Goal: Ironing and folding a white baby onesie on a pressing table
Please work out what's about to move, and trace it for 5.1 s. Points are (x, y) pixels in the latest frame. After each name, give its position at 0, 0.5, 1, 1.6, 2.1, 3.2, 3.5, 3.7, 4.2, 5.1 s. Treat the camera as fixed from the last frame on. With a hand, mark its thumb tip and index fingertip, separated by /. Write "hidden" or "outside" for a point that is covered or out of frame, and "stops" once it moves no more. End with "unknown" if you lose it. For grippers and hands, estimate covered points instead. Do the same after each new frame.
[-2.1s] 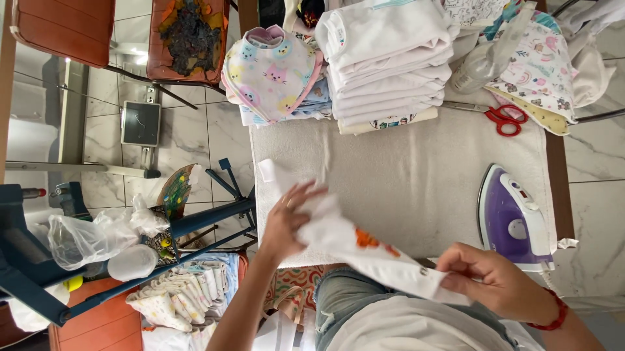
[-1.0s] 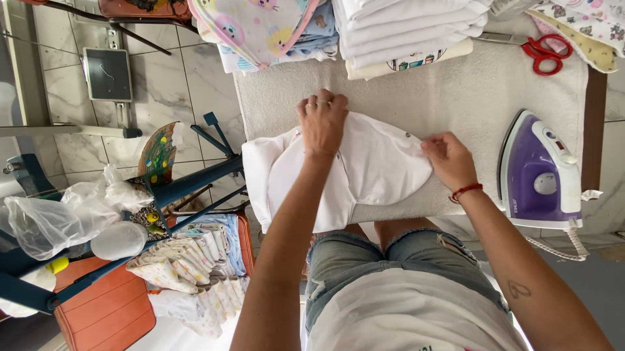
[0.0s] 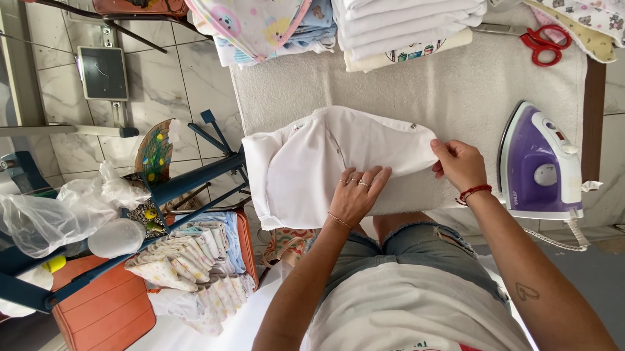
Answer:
purple and white iron: (540, 165) (540, 165) (537, 164) (525, 159) (391, 158) (424, 160) (377, 142) (409, 180) (397, 166) (476, 177)
left hand: (376, 178)/(387, 172) (395, 198)/(395, 204) (409, 198)/(415, 186) (414, 176)/(413, 162) (341, 110)/(329, 110) (321, 118)/(314, 116) (319, 116)/(313, 111) (317, 119)/(313, 114) (321, 117)/(315, 113) (347, 146)/(344, 142)
right hand: (433, 141)/(435, 158) (437, 138)/(439, 150) (538, 161)/(586, 145) (521, 157)/(547, 133) (387, 168)/(386, 140) (404, 169)/(407, 136) (355, 157)/(352, 127) (393, 201)/(376, 181) (379, 187)/(366, 166) (468, 199)/(445, 175)

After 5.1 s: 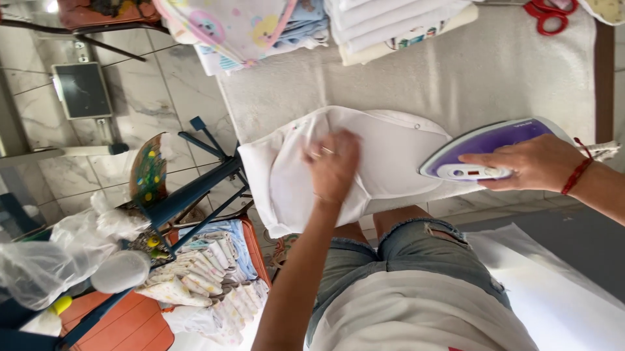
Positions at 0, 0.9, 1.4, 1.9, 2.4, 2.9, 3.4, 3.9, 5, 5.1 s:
white baby onesie with teddy bear print: (342, 168) (345, 167) (338, 169) (337, 167) (331, 172) (336, 171) (354, 164) (355, 161) (343, 167) (346, 165)
purple and white iron: (488, 156) (459, 175) (429, 154) (378, 161) (374, 160) (379, 154) (451, 178) (446, 154) (442, 146) (453, 150)
left hand: (353, 142)/(350, 137) (344, 168)/(342, 168) (327, 111)/(315, 116) (319, 102)/(317, 104) (313, 99)/(313, 102) (316, 97)/(314, 100) (369, 119)/(365, 100) (391, 98)/(378, 98) (329, 99)/(318, 105) (327, 99)/(317, 108)
right hand: (485, 182)/(460, 160) (455, 201)/(430, 178) (420, 167)/(420, 133) (365, 171)/(366, 136) (359, 165)/(362, 131) (364, 159)/(373, 126) (450, 177)/(469, 148) (443, 151)/(455, 119) (437, 148)/(439, 113) (449, 153)/(455, 116)

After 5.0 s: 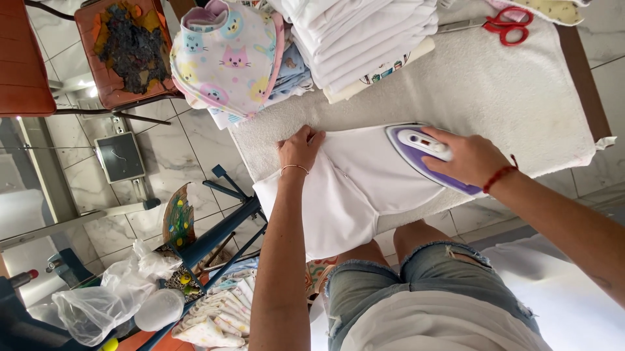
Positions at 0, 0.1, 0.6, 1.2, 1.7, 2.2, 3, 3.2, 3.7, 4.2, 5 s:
white baby onesie with teddy bear print: (347, 190) (348, 189) (348, 189) (346, 212) (343, 298) (380, 231) (350, 176) (353, 176) (360, 171) (374, 165) (370, 168)
purple and white iron: (434, 158) (445, 161) (483, 173) (528, 135) stops
left hand: (324, 133)/(316, 139) (322, 133)/(315, 142) (319, 138)/(312, 140) (326, 209)/(325, 206) (304, 311)/(308, 304) (301, 279)/(288, 257) (282, 201)/(267, 192) (276, 205)/(266, 207) (338, 189)/(317, 177) (297, 168)/(286, 169) (349, 207)/(333, 207)
right hand: (424, 161)/(421, 130) (436, 163)/(436, 130) (476, 174)/(481, 142) (413, 169)/(387, 151) (384, 275)/(338, 262) (431, 262)/(450, 260) (394, 191)/(377, 185) (402, 188)/(399, 190) (412, 172)/(398, 180) (408, 152)/(400, 147) (401, 146)/(400, 142)

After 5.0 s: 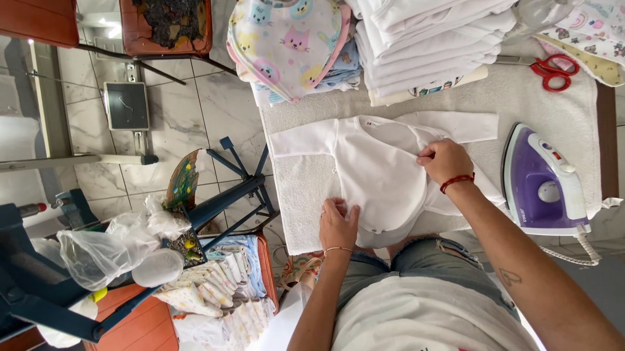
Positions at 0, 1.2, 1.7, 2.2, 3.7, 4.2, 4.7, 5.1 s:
white baby onesie with teddy bear print: (386, 175) (386, 173) (379, 172) (377, 172) (370, 174) stops
left hand: (357, 208)/(342, 205) (420, 220)/(417, 207) (366, 197)/(366, 200) (348, 210)/(345, 209) (322, 176)/(321, 175) (339, 172)/(338, 170) (331, 174)/(330, 170) (331, 176)/(331, 169)
right hand: (420, 161)/(420, 157) (459, 178)/(463, 160) (444, 150)/(443, 125) (428, 122)/(423, 118) (342, 177)/(341, 172) (344, 175)/(346, 174) (333, 170)/(338, 166) (333, 168)/(338, 166)

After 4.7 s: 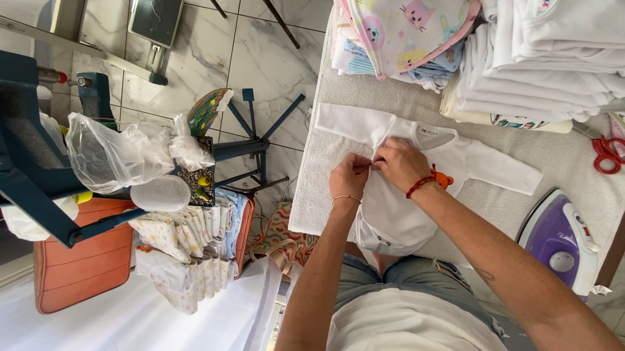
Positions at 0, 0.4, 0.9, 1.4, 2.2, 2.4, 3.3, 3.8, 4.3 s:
white baby onesie with teddy bear print: (408, 185) (408, 184) (413, 188) (417, 184) (423, 189) (415, 180) (418, 179) (417, 177) (415, 174)
left hand: (367, 169)/(367, 164) (365, 171)/(368, 164) (363, 166)/(368, 162) (373, 159)/(371, 153) (349, 156)/(335, 149) (377, 240)/(375, 238) (393, 247)/(389, 239) (388, 237)/(383, 231) (384, 232)/(379, 227)
right hand: (373, 166)/(380, 164) (373, 164)/(378, 164) (374, 158)/(376, 160) (498, 163)/(507, 150) (493, 204)/(500, 196) (404, 257)/(404, 248) (410, 250)/(408, 245) (398, 242)/(399, 238) (394, 236)/(398, 237)

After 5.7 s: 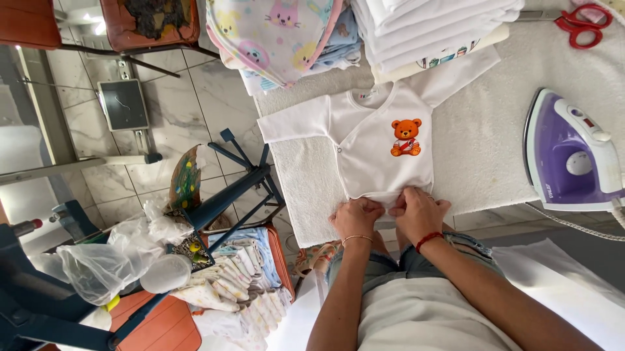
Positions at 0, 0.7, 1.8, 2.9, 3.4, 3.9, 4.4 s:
left hand: (380, 210)/(376, 208) (367, 203)/(370, 206) (388, 210)/(391, 182) (390, 210)/(386, 201) (390, 216)/(387, 219) (393, 245)/(394, 213) (394, 204)/(381, 181)
right hand: (398, 210)/(402, 206) (428, 184)/(424, 179) (471, 93)/(482, 77) (417, 203)/(418, 194) (419, 207)/(418, 205) (421, 229)/(405, 209) (411, 219)/(398, 201)

